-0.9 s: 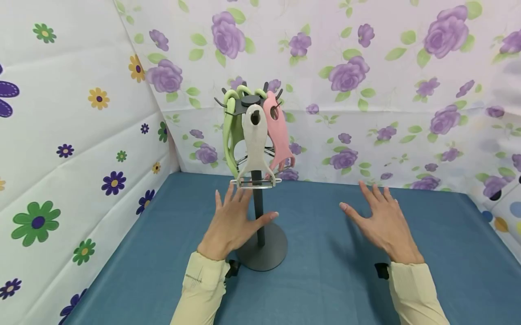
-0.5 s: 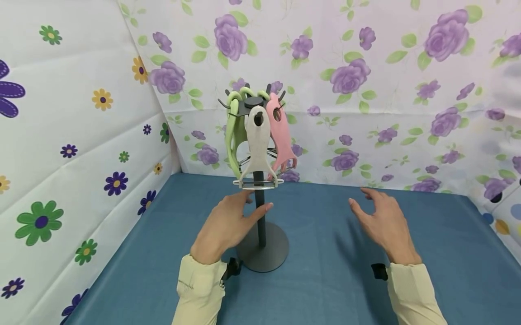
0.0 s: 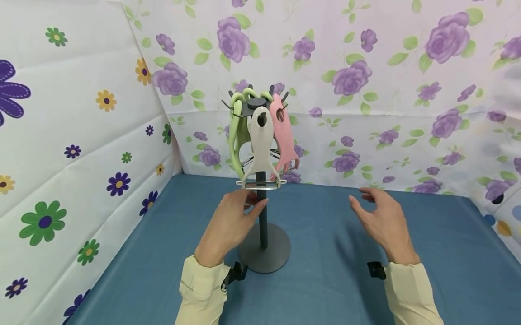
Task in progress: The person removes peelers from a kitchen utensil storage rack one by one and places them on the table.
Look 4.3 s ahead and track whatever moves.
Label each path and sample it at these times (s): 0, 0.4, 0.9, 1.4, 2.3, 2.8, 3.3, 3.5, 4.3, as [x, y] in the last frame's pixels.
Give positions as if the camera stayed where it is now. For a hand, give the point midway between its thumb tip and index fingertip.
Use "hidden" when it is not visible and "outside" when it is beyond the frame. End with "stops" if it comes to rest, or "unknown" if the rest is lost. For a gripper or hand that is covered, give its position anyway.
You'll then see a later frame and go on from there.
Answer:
white peeler: [261, 148] [261, 148] [267, 148] [277, 145] [288, 143] stops
right hand: [349, 193] [343, 190] [343, 188] [341, 187] [336, 185] [331, 180] [325, 176] [326, 175] [333, 174]

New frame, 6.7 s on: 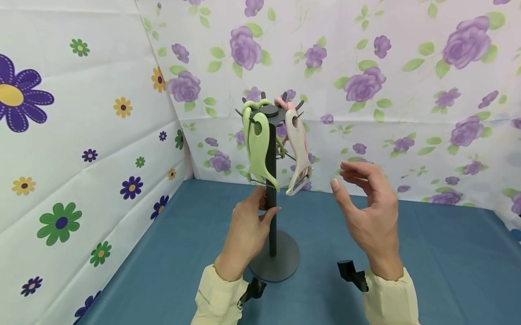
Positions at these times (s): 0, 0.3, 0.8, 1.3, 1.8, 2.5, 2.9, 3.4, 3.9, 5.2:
white peeler: [298, 150] [298, 150] [298, 150] [298, 150] [298, 150] [300, 150] [302, 148] [306, 145] [311, 146] [320, 155]
right hand: [332, 176] [322, 176] [310, 180] [302, 180] [295, 176] [297, 176] [298, 176] [300, 172] [305, 173] [312, 182]

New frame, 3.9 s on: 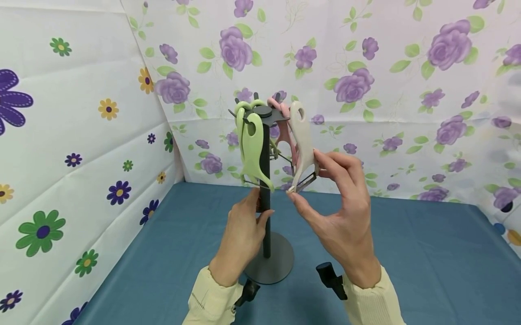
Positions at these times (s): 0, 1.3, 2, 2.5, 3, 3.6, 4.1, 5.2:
white peeler: [304, 146] [312, 156] [316, 161] [317, 163] [320, 162] [324, 162] stops
right hand: [298, 173] [305, 182] [306, 185] [307, 188] [310, 187] [313, 184] stops

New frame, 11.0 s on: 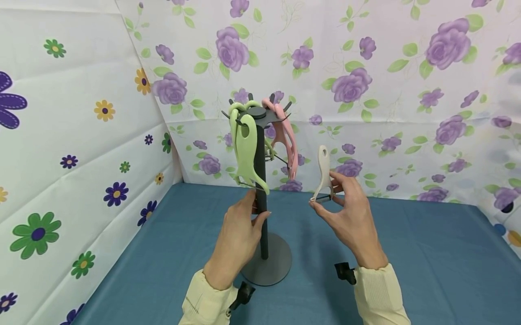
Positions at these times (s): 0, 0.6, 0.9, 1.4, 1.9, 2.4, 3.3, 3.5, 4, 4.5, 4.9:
white peeler: [325, 173] [327, 175] [328, 175] [328, 177] [326, 179] [325, 181] [327, 185] [326, 187] [325, 190] [323, 194] [323, 195]
right hand: [316, 187] [318, 189] [319, 189] [319, 190] [318, 192] [317, 194] [319, 197] [319, 198] [317, 201] [317, 204] [317, 205]

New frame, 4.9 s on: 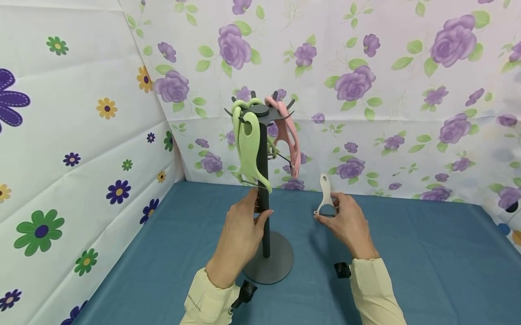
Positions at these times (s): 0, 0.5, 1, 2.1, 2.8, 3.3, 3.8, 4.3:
white peeler: [326, 194] [325, 197] [325, 199] [323, 206] [323, 209] [322, 211] [322, 214] [321, 216]
right hand: [319, 204] [317, 207] [317, 209] [316, 216] [315, 219] [315, 223] [315, 224] [313, 230]

